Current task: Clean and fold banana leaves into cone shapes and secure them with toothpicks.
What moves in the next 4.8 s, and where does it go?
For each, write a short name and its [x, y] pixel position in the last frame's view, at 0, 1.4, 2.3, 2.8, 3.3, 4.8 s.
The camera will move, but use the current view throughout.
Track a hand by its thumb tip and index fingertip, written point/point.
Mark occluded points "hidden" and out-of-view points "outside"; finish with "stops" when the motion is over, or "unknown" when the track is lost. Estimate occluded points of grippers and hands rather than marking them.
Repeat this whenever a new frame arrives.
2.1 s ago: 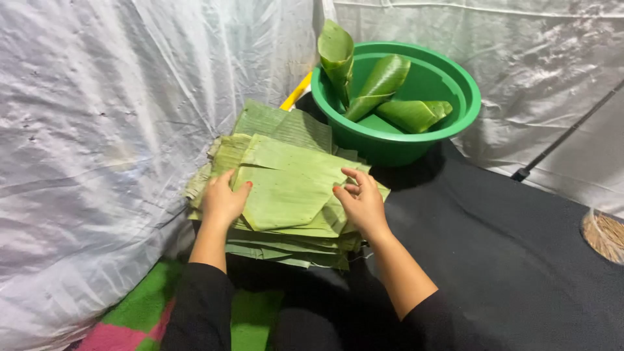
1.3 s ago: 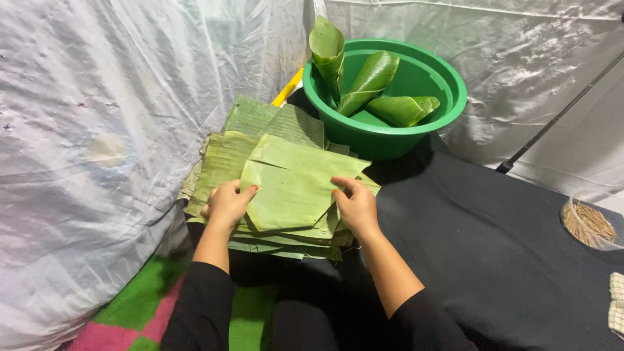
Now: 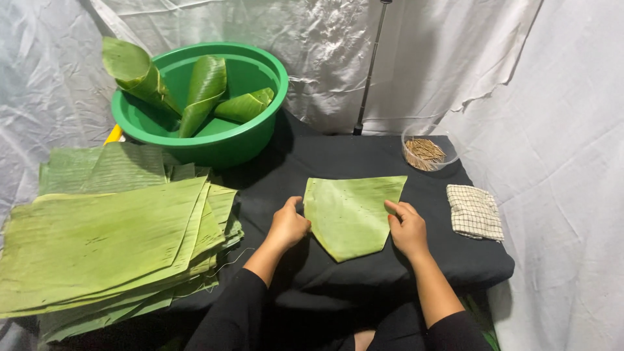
left hand: [310, 227]/[301, 202] [308, 208]/[300, 190] [310, 213]/[317, 199] [309, 205]/[300, 181] [313, 216]/[300, 186] [314, 201]/[313, 195]
right hand: [389, 218]/[385, 204] [401, 210]/[393, 200] [400, 210]/[398, 199] [398, 210]/[401, 193] [398, 211]/[402, 192] [398, 211]/[397, 201]

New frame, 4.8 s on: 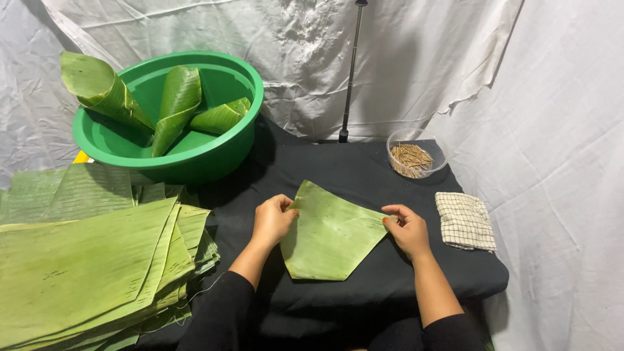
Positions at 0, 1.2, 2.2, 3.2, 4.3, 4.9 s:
trimmed banana leaf piece: [330, 232] [345, 243] [351, 215] [337, 204] [352, 223] [356, 215]
left hand: [297, 216]/[295, 210] [332, 210]/[332, 214] [318, 218]/[307, 186] [320, 231]/[328, 193] [340, 252]/[329, 234] [330, 233]/[334, 234]
right hand: [385, 222]/[383, 211] [363, 194]/[345, 185] [393, 187]/[360, 185] [340, 224]/[335, 211] [356, 248]/[348, 239] [365, 245]/[342, 231]

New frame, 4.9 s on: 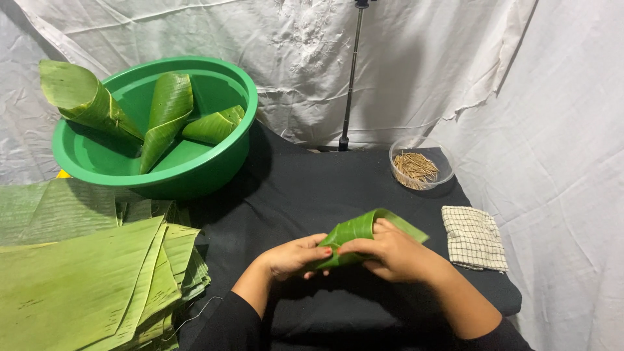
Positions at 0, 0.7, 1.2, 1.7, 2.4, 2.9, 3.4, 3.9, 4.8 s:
trimmed banana leaf piece: [359, 232] [355, 212] [334, 185] [336, 186] [316, 225] [312, 230] [312, 229] [356, 224] [401, 200]
left hand: [331, 250]/[336, 251] [331, 232]/[343, 226] [324, 217]/[329, 203] [335, 228]/[336, 224] [317, 247]/[309, 220] [316, 249]/[316, 241] [320, 248]/[316, 246] [360, 233]/[354, 227] [401, 211]/[398, 210]
right hand: [368, 264]/[344, 250] [361, 235]/[360, 196] [334, 229]/[357, 192] [338, 225]/[340, 214] [335, 251]/[328, 227] [333, 253]/[330, 217] [332, 256]/[338, 204] [398, 197]/[400, 185] [421, 178]/[423, 177]

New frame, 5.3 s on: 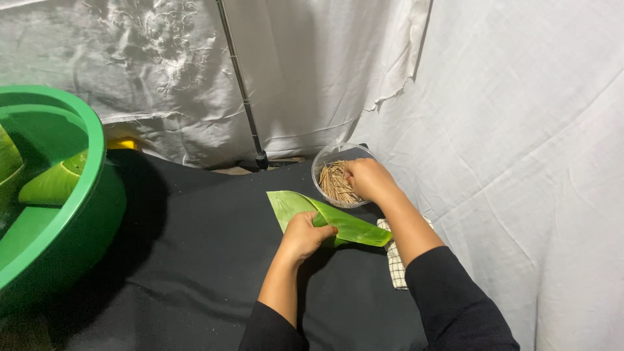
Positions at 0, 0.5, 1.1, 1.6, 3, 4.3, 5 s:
trimmed banana leaf piece: [330, 219] [324, 220] [310, 220] [309, 223] [308, 223] [306, 222] [301, 219]
left hand: [332, 233]/[330, 230] [334, 235]/[330, 230] [326, 232]/[320, 225] [324, 235]/[319, 230] [325, 235]/[317, 240] [321, 233]/[319, 232] [318, 228]/[313, 230]
right hand: [352, 179]/[351, 179] [353, 222]/[349, 220] [344, 234]/[336, 231] [341, 236]/[333, 235] [337, 233]/[330, 230] [340, 234]/[334, 233] [339, 233]/[330, 215]

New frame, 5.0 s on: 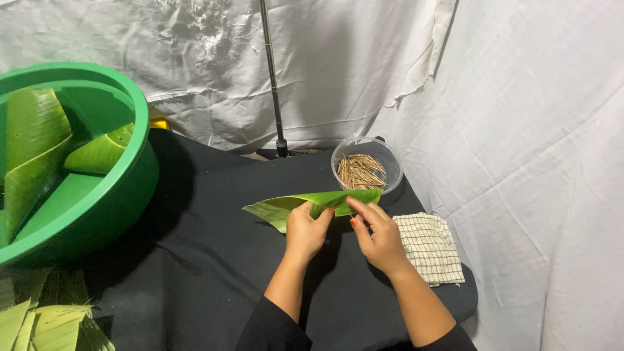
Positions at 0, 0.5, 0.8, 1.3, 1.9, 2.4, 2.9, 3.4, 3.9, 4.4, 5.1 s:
left hand: [333, 213]/[329, 215] [335, 215]/[331, 214] [335, 215]/[331, 215] [337, 217]/[334, 216] [336, 217]/[333, 216] [334, 209]/[331, 213] [330, 208]/[329, 211] [330, 206]/[327, 211] [336, 209]/[337, 215] [339, 211]/[333, 222] [297, 209]/[302, 204]
right hand: [354, 219]/[347, 200] [350, 215]/[353, 217] [349, 216]/[349, 217] [351, 213]/[351, 217] [345, 215]/[345, 218] [352, 215]/[350, 214] [349, 216]/[348, 216] [348, 215]/[347, 216] [348, 215]/[348, 216] [365, 208]/[374, 199] [353, 228]/[356, 207]

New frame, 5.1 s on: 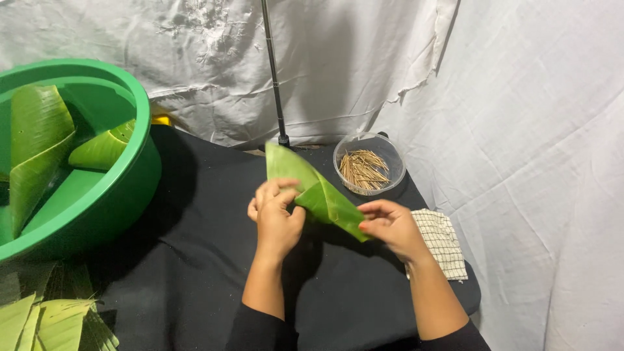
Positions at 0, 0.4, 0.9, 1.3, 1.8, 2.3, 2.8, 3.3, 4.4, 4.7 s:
trimmed banana leaf piece: [314, 194] [339, 173] [381, 206] [390, 204] [400, 206] [386, 233] [342, 250] [328, 221] [220, 215] [222, 218]
wooden toothpick: hidden hidden [371, 233] [377, 237] [378, 239] [364, 270] [325, 300] [320, 258] [217, 254] [222, 257]
left hand: [302, 208]/[307, 203] [355, 218]/[325, 179] [366, 253]/[370, 207] [368, 246]/[371, 228] [358, 230]/[372, 217] [343, 250]/[352, 243] [308, 282]/[322, 271] [302, 250]/[316, 236] [193, 261]/[220, 242] [201, 262]/[227, 247]
right hand: [358, 227]/[361, 206] [339, 236]/[345, 212] [393, 216]/[388, 194] [428, 198]/[398, 183] [467, 201]/[392, 175] [454, 241]/[384, 205] [404, 272]/[330, 232] [373, 202]/[333, 192] [262, 173]/[225, 179] [259, 182]/[223, 190]

